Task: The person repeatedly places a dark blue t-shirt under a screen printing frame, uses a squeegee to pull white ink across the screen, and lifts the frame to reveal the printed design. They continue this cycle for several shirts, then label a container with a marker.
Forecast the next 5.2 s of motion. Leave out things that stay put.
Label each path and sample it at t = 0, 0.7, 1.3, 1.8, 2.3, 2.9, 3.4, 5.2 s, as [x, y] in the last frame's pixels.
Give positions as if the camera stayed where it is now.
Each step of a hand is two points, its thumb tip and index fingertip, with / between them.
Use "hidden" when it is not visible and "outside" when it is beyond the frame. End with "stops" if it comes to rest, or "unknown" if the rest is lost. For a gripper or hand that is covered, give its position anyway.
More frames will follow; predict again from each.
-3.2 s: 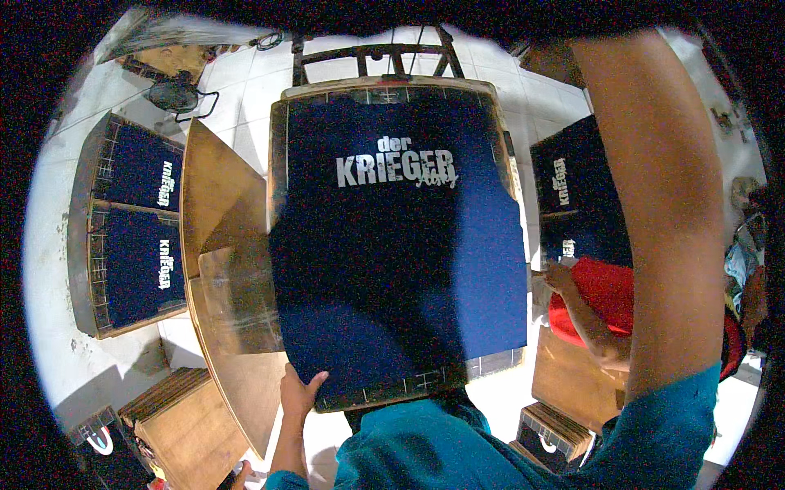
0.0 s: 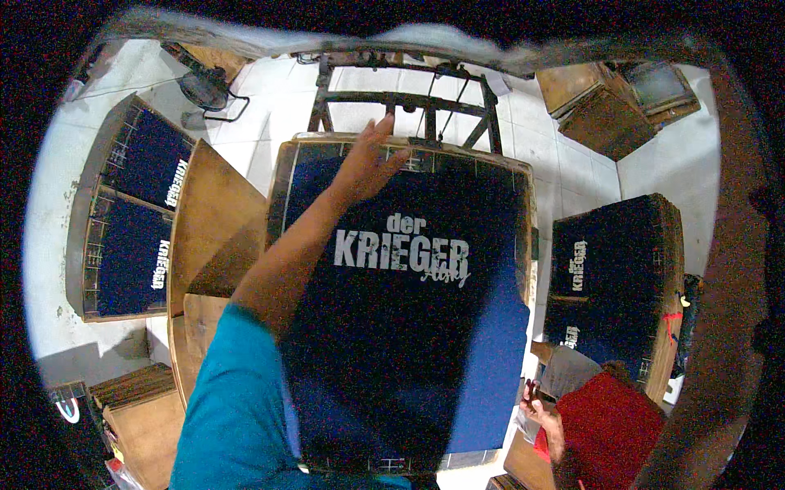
screen printing frame: hidden [355, 191] [358, 213] [359, 215] [368, 220] [365, 216] [358, 213] [348, 18]
wooden squeegee: hidden [404, 259] [397, 210] [398, 177] [394, 288] [396, 254] [397, 206] hidden
left hand: [403, 152]/[389, 119] [221, 287]/[238, 286] [237, 303]/[246, 318] [230, 302]/[240, 313] [230, 306]/[240, 319] [221, 302]/[234, 302] [217, 302]/[231, 301] [192, 421]/[191, 418]

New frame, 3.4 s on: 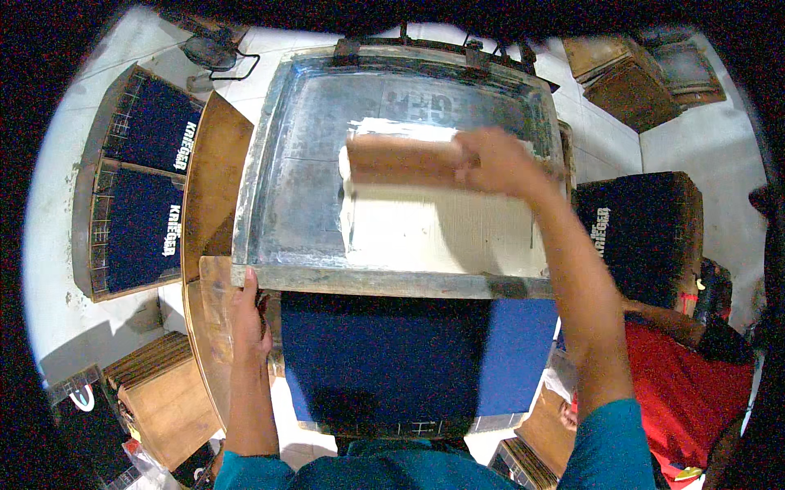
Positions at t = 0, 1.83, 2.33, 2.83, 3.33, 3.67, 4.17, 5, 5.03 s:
screen printing frame: [402, 169] outside outside [574, 59] hidden hidden hidden [469, 41] [459, 29]
navy shirt on board: hidden [212, 357] [130, 387] [359, 327] [413, 304] [410, 318] [408, 309] [405, 291] [406, 291]
left hand: [247, 268]/[261, 265] [216, 392]/[214, 389] [160, 448]/[161, 442] [365, 469]/[375, 463] [288, 402]/[288, 410] [285, 405]/[286, 417] [305, 415]/[284, 405] [315, 408]/[289, 400] [315, 407]/[289, 400]

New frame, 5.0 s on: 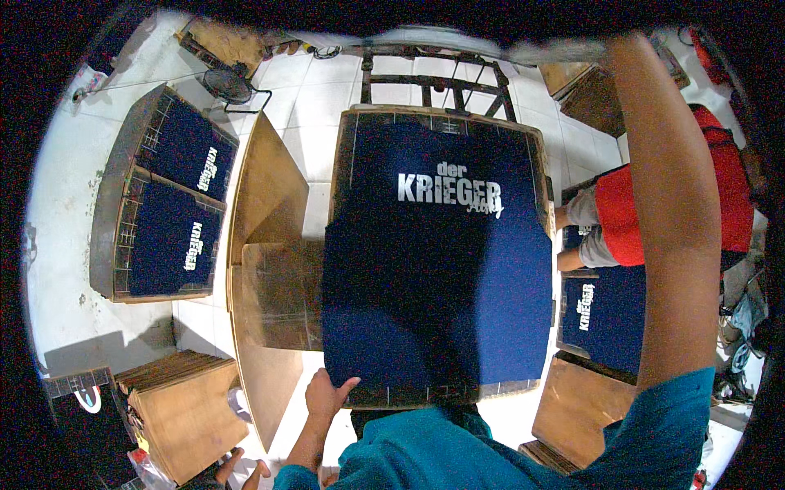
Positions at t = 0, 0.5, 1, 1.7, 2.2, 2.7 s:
screen printing frame: [478, 39] [405, 98] [415, 171] [413, 173] [417, 180] [418, 182]
wooden squeegee: hidden [480, 98] [451, 159] [448, 166] [454, 207] [455, 220]
left hand: [358, 382]/[329, 381] [268, 202]/[269, 194] [314, 246]/[318, 262] [313, 245]/[313, 260] [306, 248]/[307, 261] [300, 246]/[303, 252]
right hand: outside [480, 111]/[522, 99] [457, 163]/[452, 154] [458, 167]/[451, 160] [459, 209]/[451, 201] [458, 218]/[455, 208]

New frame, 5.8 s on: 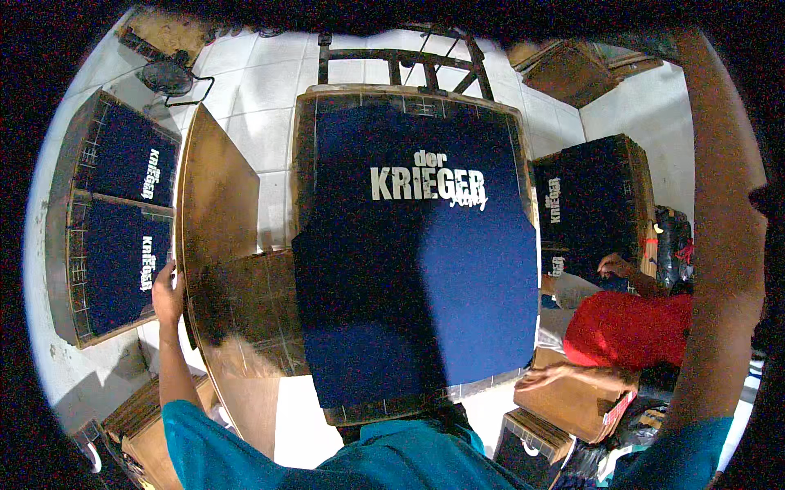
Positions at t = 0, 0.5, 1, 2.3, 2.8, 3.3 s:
navy shirt on board: [182, 233] [159, 243] [270, 300] [393, 272] stops
left hand: [180, 274]/[176, 265] [158, 317]/[161, 325] [331, 435]/[315, 434] [298, 382]/[306, 402] [329, 404]/[306, 395] [331, 402]/[305, 394]

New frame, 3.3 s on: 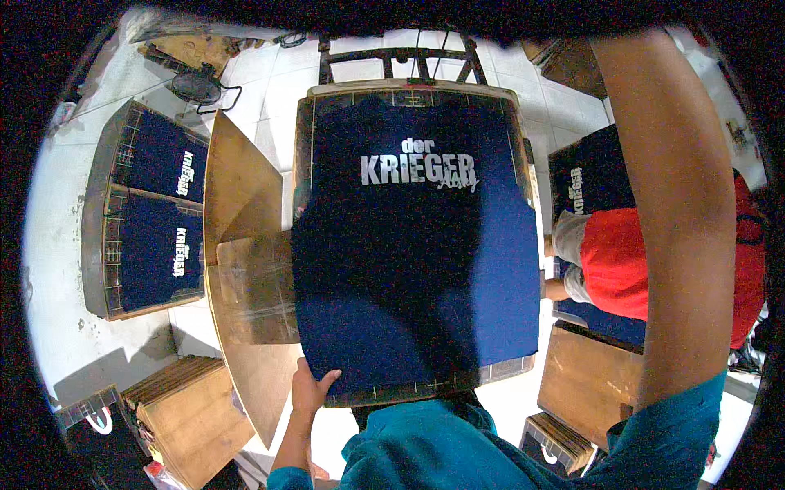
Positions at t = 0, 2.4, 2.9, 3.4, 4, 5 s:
screen printing frame: hidden hidden hidden [412, 1] [374, 134] [382, 150]
wooden squeegee: hidden hidden hidden hidden [425, 170] [422, 187]
navy shirt on board: [417, 243] [420, 224] [420, 225] [402, 260] stops
left hand: [338, 373]/[313, 364] [438, 106]/[425, 84] [438, 107]/[425, 84] [396, 81]/[380, 60] [263, 232]/[276, 230] [286, 246]/[287, 258]

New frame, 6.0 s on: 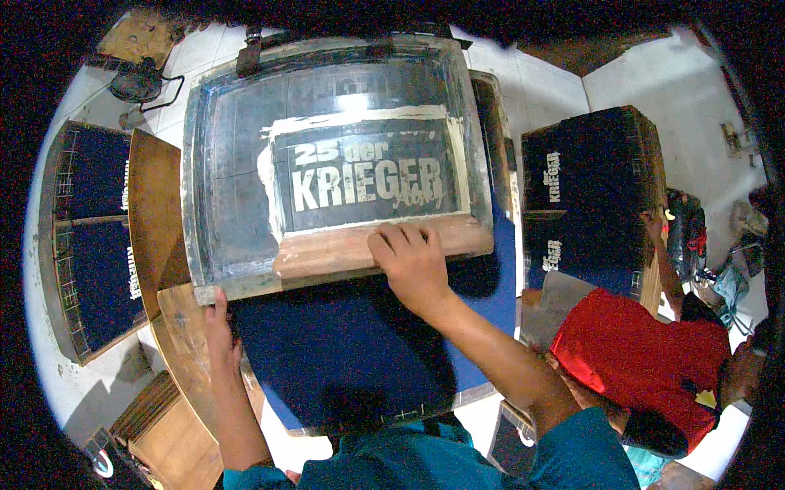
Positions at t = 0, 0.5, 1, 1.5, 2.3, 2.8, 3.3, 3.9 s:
screen printing frame: [341, 165] [325, 166] [320, 163] [321, 165] hidden hidden outside outside
wooden squeegee: [383, 246] [379, 204] [380, 218] [374, 133] hidden hidden hidden hidden
navy shirt on board: hidden hidden hidden hidden hidden [200, 362] [179, 359] [254, 370]
left hand: [218, 289]/[228, 285] [212, 294]/[215, 284] [212, 295]/[215, 285] [206, 302]/[212, 293] [71, 302]/[81, 251] [215, 416]/[220, 410] [190, 398]/[191, 397] outside
right hand: [387, 251]/[377, 239] [396, 215]/[394, 191] [395, 229]/[392, 205] [397, 138]/[389, 129] unknown

